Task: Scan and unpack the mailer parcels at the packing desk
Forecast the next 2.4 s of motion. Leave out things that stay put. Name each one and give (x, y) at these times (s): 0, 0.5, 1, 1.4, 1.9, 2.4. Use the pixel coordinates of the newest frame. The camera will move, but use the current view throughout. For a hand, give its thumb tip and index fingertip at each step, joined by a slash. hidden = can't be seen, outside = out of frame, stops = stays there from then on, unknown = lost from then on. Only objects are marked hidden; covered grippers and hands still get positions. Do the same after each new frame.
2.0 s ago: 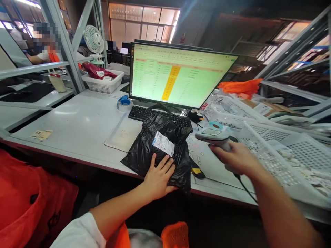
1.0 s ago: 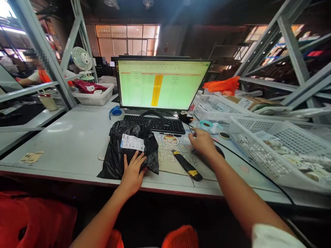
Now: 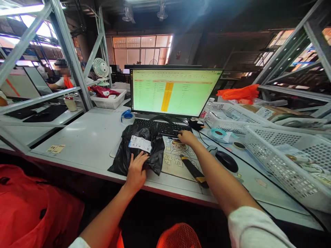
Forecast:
black plastic mailer bag: (139, 149) (146, 162) (146, 165) (141, 163) (141, 164) (141, 175)
black and yellow utility knife: (193, 171) (191, 162) (158, 165) (186, 152) (197, 169) (197, 169)
left hand: (140, 168)/(148, 157) (122, 143)/(117, 139) (137, 150)/(137, 152) (132, 154)/(132, 158) (146, 147)/(147, 149) (113, 133)/(114, 132)
right hand: (177, 137)/(179, 137) (191, 164)/(189, 157) (158, 167)/(151, 157) (183, 153)/(180, 147) (140, 163)/(141, 153) (145, 211)/(151, 218)

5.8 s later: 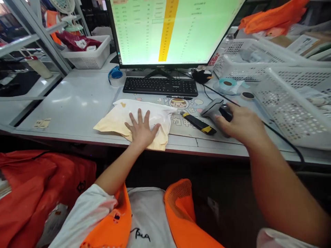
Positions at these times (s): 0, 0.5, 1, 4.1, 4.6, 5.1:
gray handheld barcode scanner: (218, 112) (215, 107) (201, 113) hidden hidden (218, 117)
brown cardboard box with yellow tape: hidden hidden hidden outside outside (136, 105)
left hand: (157, 125)/(148, 112) (169, 160)/(168, 143) (171, 163)/(168, 143) (12, 179)/outside outside (126, 128)/(109, 105)
right hand: (215, 115)/(226, 103) (210, 119)/(215, 120) (199, 122)/(202, 120) unknown

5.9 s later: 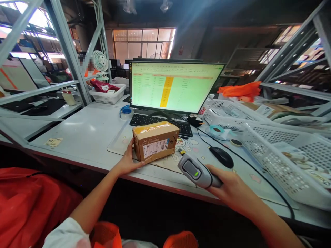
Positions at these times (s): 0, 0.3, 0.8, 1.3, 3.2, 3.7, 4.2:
gray handheld barcode scanner: (197, 173) (204, 148) (210, 149) stops
black and yellow utility knife: (182, 152) (182, 152) (182, 152) (182, 152) (181, 149) (169, 142) (169, 138)
brown cardboard box with yellow tape: (156, 142) (154, 142) (143, 143) (144, 143) (117, 141) (134, 145) (136, 146)
left hand: (145, 164)/(133, 137) (145, 156)/(130, 133) (133, 158)/(121, 138) (133, 159)/(121, 138) (111, 154)/(89, 135) (125, 159)/(122, 143) (125, 161)/(119, 142)
right hand: (205, 182)/(197, 170) (202, 154)/(208, 151) (182, 135)/(180, 129) (171, 130)/(173, 127) (171, 139)/(171, 132) (155, 130)/(162, 139) (162, 132)/(166, 140)

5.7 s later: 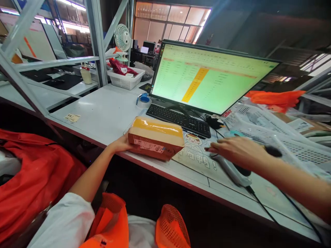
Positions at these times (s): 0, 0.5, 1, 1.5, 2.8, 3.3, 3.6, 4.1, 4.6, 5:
gray handheld barcode scanner: (232, 171) (232, 171) (232, 171) (232, 171) (232, 171) (232, 171) (232, 171) (227, 157) (194, 166) (216, 151)
black and yellow utility knife: (215, 149) (193, 155) (202, 163) stops
brown cardboard box with yellow tape: (156, 138) (157, 140) (159, 135) (153, 142) (260, 225) hidden hidden hidden hidden hidden
small white product box: hidden hidden (158, 129) (155, 134) hidden hidden hidden (159, 132) (161, 131) (162, 132)
left hand: (140, 148)/(138, 126) (162, 146)/(160, 135) (164, 146)/(159, 138) (160, 156)/(160, 150) unknown
right hand: (206, 148)/(214, 151) (190, 143)/(187, 143) (160, 114)/(171, 124) (160, 118)/(166, 128) outside/(323, 233) unknown

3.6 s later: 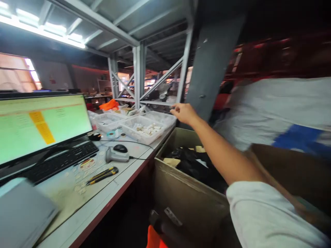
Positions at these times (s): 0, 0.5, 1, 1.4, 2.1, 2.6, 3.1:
gray handheld barcode scanner: (116, 156) (110, 156) (84, 201) (101, 159) (114, 154) stops
small white product box: hidden (24, 212) (24, 209) (28, 207) (10, 227) (26, 220) (23, 231)
right hand: (172, 112)/(172, 110) (110, 161)/(113, 152) (93, 202)/(88, 200) (104, 165)/(107, 161) (81, 159)/(79, 153) (50, 176)/(46, 165) (43, 232)/(19, 211)

